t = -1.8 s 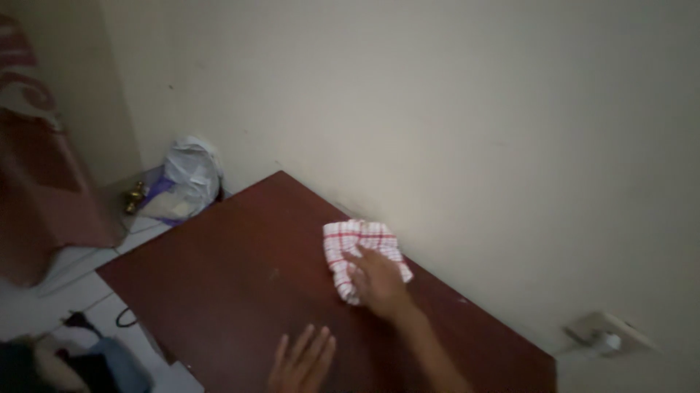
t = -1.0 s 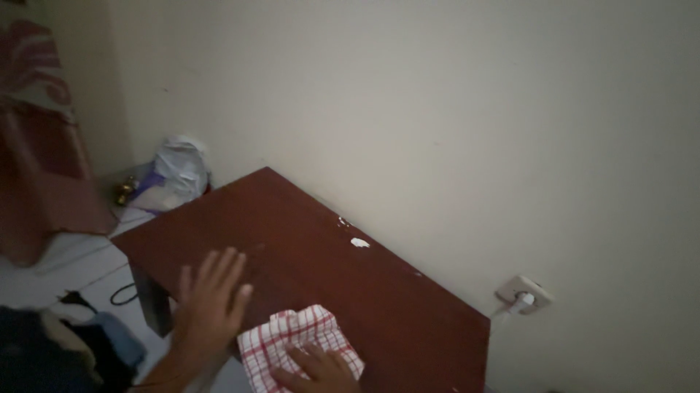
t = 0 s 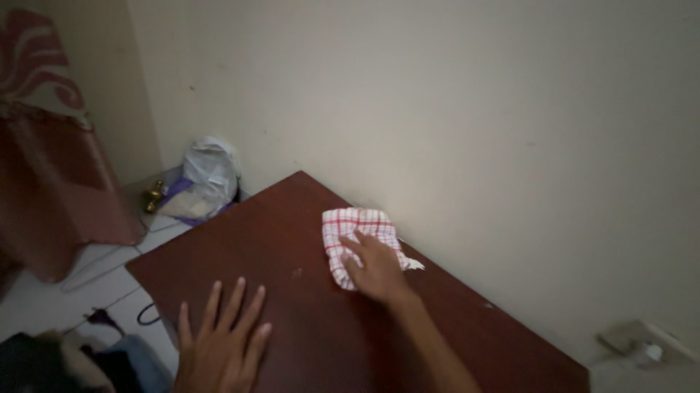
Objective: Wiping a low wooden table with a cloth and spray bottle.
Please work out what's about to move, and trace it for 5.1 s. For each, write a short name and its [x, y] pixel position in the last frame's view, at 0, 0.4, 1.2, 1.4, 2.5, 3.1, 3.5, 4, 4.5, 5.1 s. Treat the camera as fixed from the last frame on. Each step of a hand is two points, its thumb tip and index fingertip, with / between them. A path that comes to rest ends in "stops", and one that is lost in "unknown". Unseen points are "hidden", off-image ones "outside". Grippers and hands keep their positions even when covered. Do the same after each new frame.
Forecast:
red and white checkered cloth: [362, 246] [324, 327] [369, 231] [339, 212] [369, 244] [347, 207] [297, 193] [278, 243] [349, 204] [268, 246]
left hand: [268, 324]/[259, 286] [266, 315]/[256, 275] [290, 343]/[281, 288] [300, 345]/[288, 291] [294, 307]/[259, 262] [296, 292]/[265, 257] [297, 294]/[262, 257] [276, 298]/[244, 264] [281, 298]/[246, 258] [283, 282]/[236, 259]
right hand: [344, 256]/[342, 237] [316, 372]/[307, 338] [350, 243]/[349, 225] [322, 224]/[320, 209] [357, 258]/[354, 240] [331, 215]/[328, 202] [282, 204]/[278, 190] [279, 267]/[265, 254] [335, 213]/[331, 201] [278, 272]/[264, 261]

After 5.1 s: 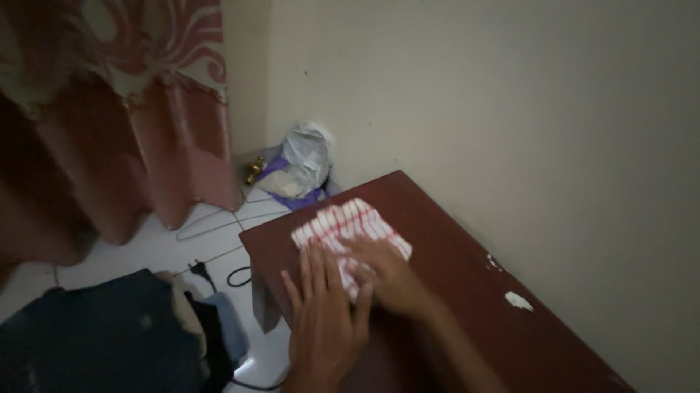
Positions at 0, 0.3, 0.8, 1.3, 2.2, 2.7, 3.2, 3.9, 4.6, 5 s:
red and white checkered cloth: [351, 239] [387, 241] [349, 224] [407, 283] [310, 237] [377, 246] [296, 223] [392, 270] outside [338, 321]
left hand: [368, 284]/[323, 247] [370, 283]/[322, 244] [367, 281]/[320, 243] [350, 279]/[308, 245] [343, 279]/[306, 245] [339, 277]/[298, 241] [335, 274]/[293, 241] [341, 269]/[310, 236] [334, 268]/[315, 233] [291, 229]/[268, 205]
right hand: [357, 270]/[345, 253] [387, 257]/[378, 244] [345, 245]/[334, 230] [406, 307]/[392, 291] [312, 267]/[300, 254] [377, 265]/[370, 255] [292, 245]/[281, 227] [393, 289]/[381, 277] outside [317, 351]/[319, 307]

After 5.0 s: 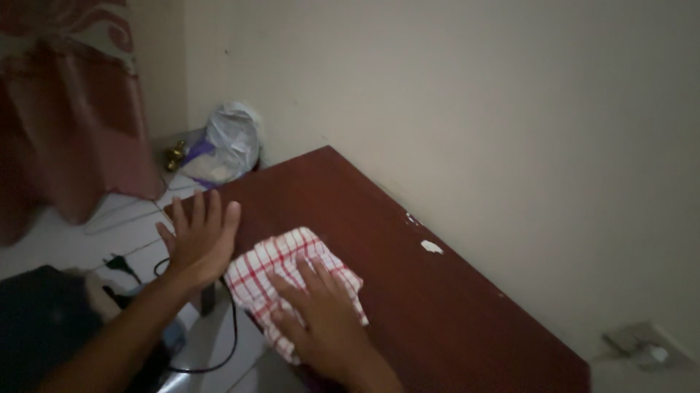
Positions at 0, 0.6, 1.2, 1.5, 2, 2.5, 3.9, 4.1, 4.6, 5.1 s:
red and white checkered cloth: [293, 286] [284, 197] [369, 206] [424, 233] [422, 314] [418, 334] [408, 329] [408, 329] [408, 329] [418, 330]
left hand: [238, 211]/[211, 191] [265, 250]/[224, 192] [270, 251]/[229, 195] [267, 253]/[225, 194] [266, 251]/[225, 196] [391, 324]/[396, 279] [381, 348]/[380, 311] [382, 343]/[378, 307] [380, 344]/[376, 306] [378, 328]/[386, 286]
right hand: [275, 315]/[274, 276] [269, 208]/[271, 185] [357, 218]/[366, 200] [416, 241]/[422, 235] [417, 351]/[416, 320] [405, 377]/[405, 346] [408, 254]/[424, 246] [406, 259]/[423, 249] [408, 260]/[424, 250] [366, 361]/[386, 313]

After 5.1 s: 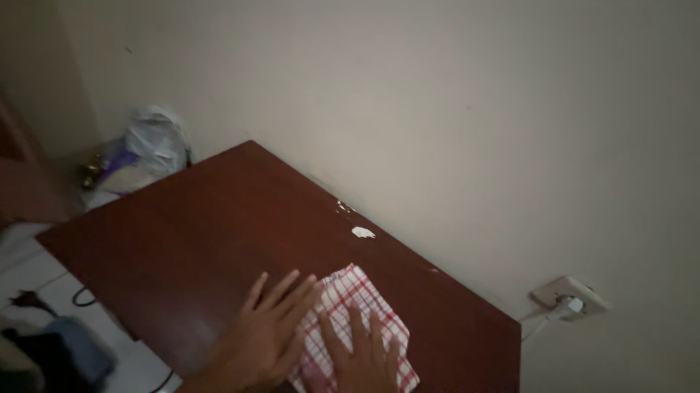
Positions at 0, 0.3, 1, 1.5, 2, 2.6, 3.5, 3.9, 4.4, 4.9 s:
red and white checkered cloth: [352, 327] [360, 317] [345, 228] [361, 284] [389, 347] [400, 258] outside [408, 334] [434, 282] outside
left hand: [306, 334]/[314, 288] [308, 347]/[317, 291] [304, 346]/[310, 290] [302, 340]/[307, 290] [307, 351]/[314, 295] [305, 345]/[309, 291] [306, 349]/[319, 297] [316, 362]/[334, 315] [323, 358]/[337, 307] [316, 355]/[331, 305]
right hand: [303, 369]/[325, 313] [319, 322]/[332, 277] [322, 217]/[331, 196] [341, 278]/[347, 259] [350, 371]/[361, 326] [378, 246]/[389, 235] outside/[354, 391] [375, 333]/[379, 304] [411, 267]/[420, 253] outside/[378, 378]

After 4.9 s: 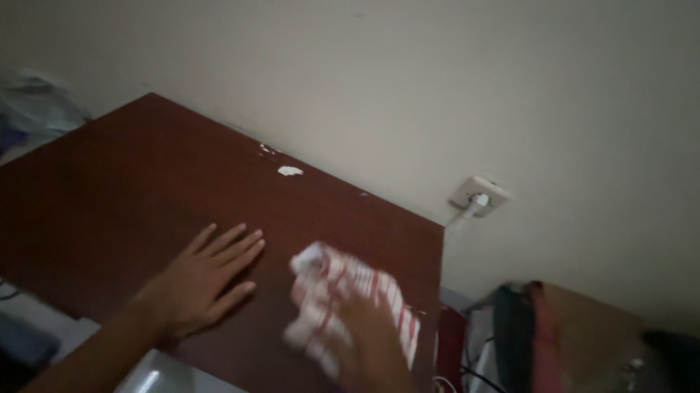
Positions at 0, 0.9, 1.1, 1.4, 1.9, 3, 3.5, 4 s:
red and white checkered cloth: [352, 311] [421, 225] [419, 229] [402, 279] [371, 356] [396, 262] [348, 349] [323, 280]
left hand: [251, 288]/[261, 240] [258, 288]/[270, 237] [261, 286]/[271, 235] [258, 283]/[269, 234] [289, 328]/[302, 273] [303, 359]/[309, 294] [292, 326]/[301, 282] [259, 307]/[267, 255]
right hand: [324, 338]/[322, 301] [399, 211]/[408, 199] [398, 223]/[408, 208] [379, 290]/[386, 264] [337, 381]/[337, 342] [373, 275]/[381, 248] outside/[310, 352] [291, 302]/[292, 268]

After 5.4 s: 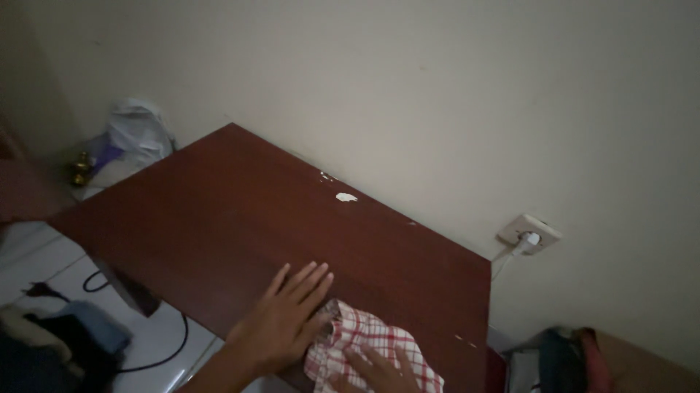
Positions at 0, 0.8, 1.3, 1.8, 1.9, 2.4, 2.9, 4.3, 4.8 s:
red and white checkered cloth: [370, 351] [365, 227] [359, 220] [369, 331] [369, 346] [361, 280] [349, 210] [356, 276] [358, 217]
left hand: [328, 315]/[326, 277] [328, 323]/[316, 272] [322, 330]/[312, 271] [326, 321]/[318, 267] [326, 321]/[317, 268] [326, 314]/[307, 264] [324, 318]/[308, 266] [323, 308]/[305, 256] [328, 307]/[310, 256]
right hand: outside/[335, 370] [341, 225]/[346, 208] [335, 233]/[345, 213] [360, 366]/[350, 336] [358, 385]/[346, 357] [329, 287]/[329, 255] [324, 203]/[334, 191] [322, 287]/[323, 259] [335, 214]/[339, 198]

